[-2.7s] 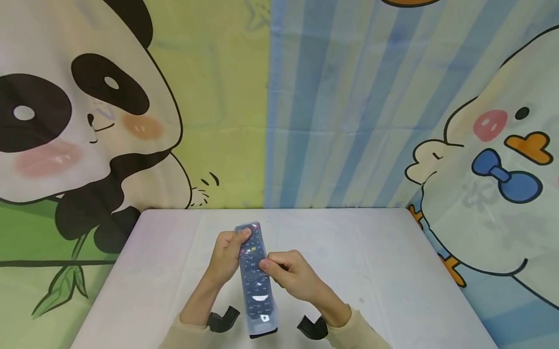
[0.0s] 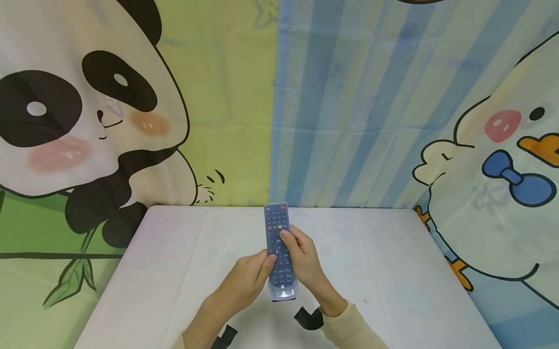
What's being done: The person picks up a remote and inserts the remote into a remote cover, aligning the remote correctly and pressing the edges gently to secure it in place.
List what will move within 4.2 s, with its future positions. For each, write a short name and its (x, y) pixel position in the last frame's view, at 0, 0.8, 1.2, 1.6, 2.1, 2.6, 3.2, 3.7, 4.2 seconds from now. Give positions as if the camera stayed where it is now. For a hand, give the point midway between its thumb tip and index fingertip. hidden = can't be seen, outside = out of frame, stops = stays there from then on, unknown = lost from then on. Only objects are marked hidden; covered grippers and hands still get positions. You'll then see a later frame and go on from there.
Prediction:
black remote control: (280, 252) (276, 254) (270, 264) (256, 255) (251, 250) (255, 250) (277, 240) (279, 235) (275, 242)
translucent silicone remote cover: (280, 252) (276, 254) (270, 264) (256, 254) (251, 248) (255, 250) (277, 238) (279, 233) (275, 241)
left hand: (272, 264) (263, 277) (265, 232) (256, 222) (250, 217) (252, 220) (261, 250) (267, 273) (258, 247)
right hand: (276, 236) (270, 240) (263, 248) (263, 261) (270, 272) (271, 265) (271, 234) (276, 231) (268, 234)

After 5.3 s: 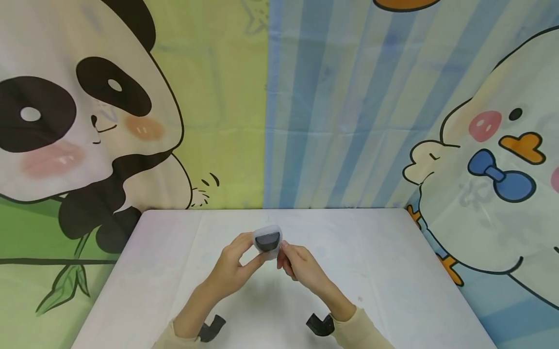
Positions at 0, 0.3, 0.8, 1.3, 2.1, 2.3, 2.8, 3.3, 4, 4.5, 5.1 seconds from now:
black remote control: (267, 243) (268, 250) (269, 257) (272, 261) (271, 253) (274, 255) (272, 254) (274, 248) (281, 267) (286, 277) (284, 283)
translucent silicone remote cover: (267, 243) (268, 252) (269, 258) (272, 263) (270, 254) (272, 256) (272, 255) (274, 249) (281, 269) (286, 278) (284, 285)
left hand: (266, 250) (266, 249) (271, 249) (273, 255) (275, 258) (277, 261) (274, 260) (277, 252) (279, 258) (270, 265) (262, 264)
right hand: (279, 257) (279, 261) (284, 249) (284, 259) (288, 257) (291, 255) (293, 249) (280, 251) (283, 246) (285, 251) (282, 256)

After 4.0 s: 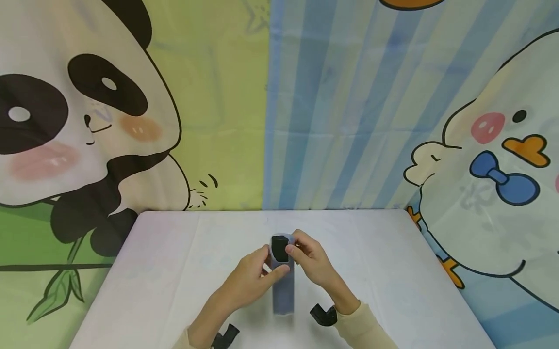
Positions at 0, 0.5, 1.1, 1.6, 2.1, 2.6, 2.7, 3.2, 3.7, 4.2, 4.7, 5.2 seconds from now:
black remote control: (282, 272) (287, 283) (286, 289) (282, 290) (281, 282) (281, 279) (284, 279) (272, 274) (273, 276) (269, 282) (269, 284) (269, 272)
translucent silicone remote cover: (282, 274) (287, 285) (286, 291) (282, 291) (281, 283) (281, 280) (284, 280) (272, 275) (273, 276) (269, 282) (269, 284) (269, 272)
left hand: (280, 263) (272, 271) (263, 269) (261, 259) (263, 258) (269, 260) (268, 261) (262, 268) (271, 271) (275, 277) stops
right hand: (284, 251) (286, 256) (283, 261) (281, 264) (282, 257) (283, 256) (282, 255) (271, 258) (278, 255) (285, 248) (284, 247) (281, 255)

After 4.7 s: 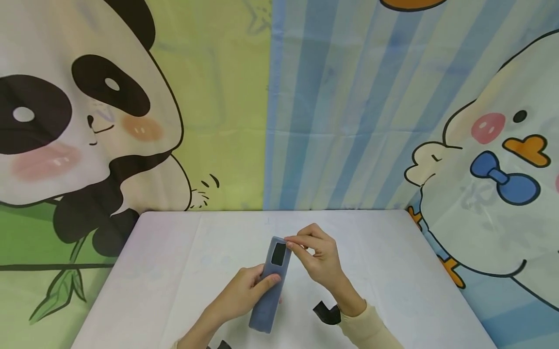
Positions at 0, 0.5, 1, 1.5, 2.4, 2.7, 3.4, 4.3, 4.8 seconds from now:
black remote control: (271, 283) (271, 271) (277, 286) (271, 281) (276, 257) (272, 275) (273, 273) (265, 271) (266, 272)
translucent silicone remote cover: (271, 283) (271, 271) (277, 286) (271, 281) (276, 257) (272, 275) (273, 273) (265, 271) (266, 272)
left hand: (277, 281) (274, 278) (280, 290) (278, 279) (271, 273) (274, 281) (276, 272) (266, 261) (266, 265)
right hand: (286, 246) (283, 254) (289, 267) (285, 265) (276, 264) (282, 263) (283, 260) (277, 276) (275, 277)

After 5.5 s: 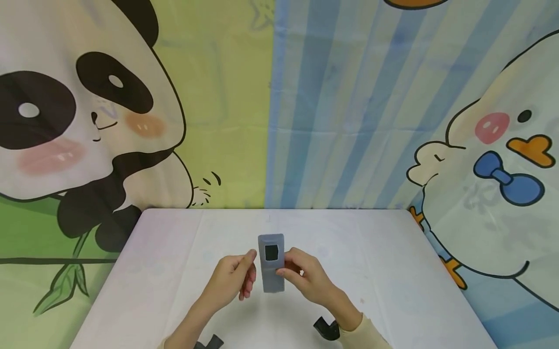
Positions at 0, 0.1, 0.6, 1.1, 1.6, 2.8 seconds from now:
left hand: (253, 268) (254, 270) (261, 273) (266, 271) (271, 265) (270, 257)
right hand: (275, 271) (274, 271) (275, 269) (277, 262) (282, 253) (280, 256)

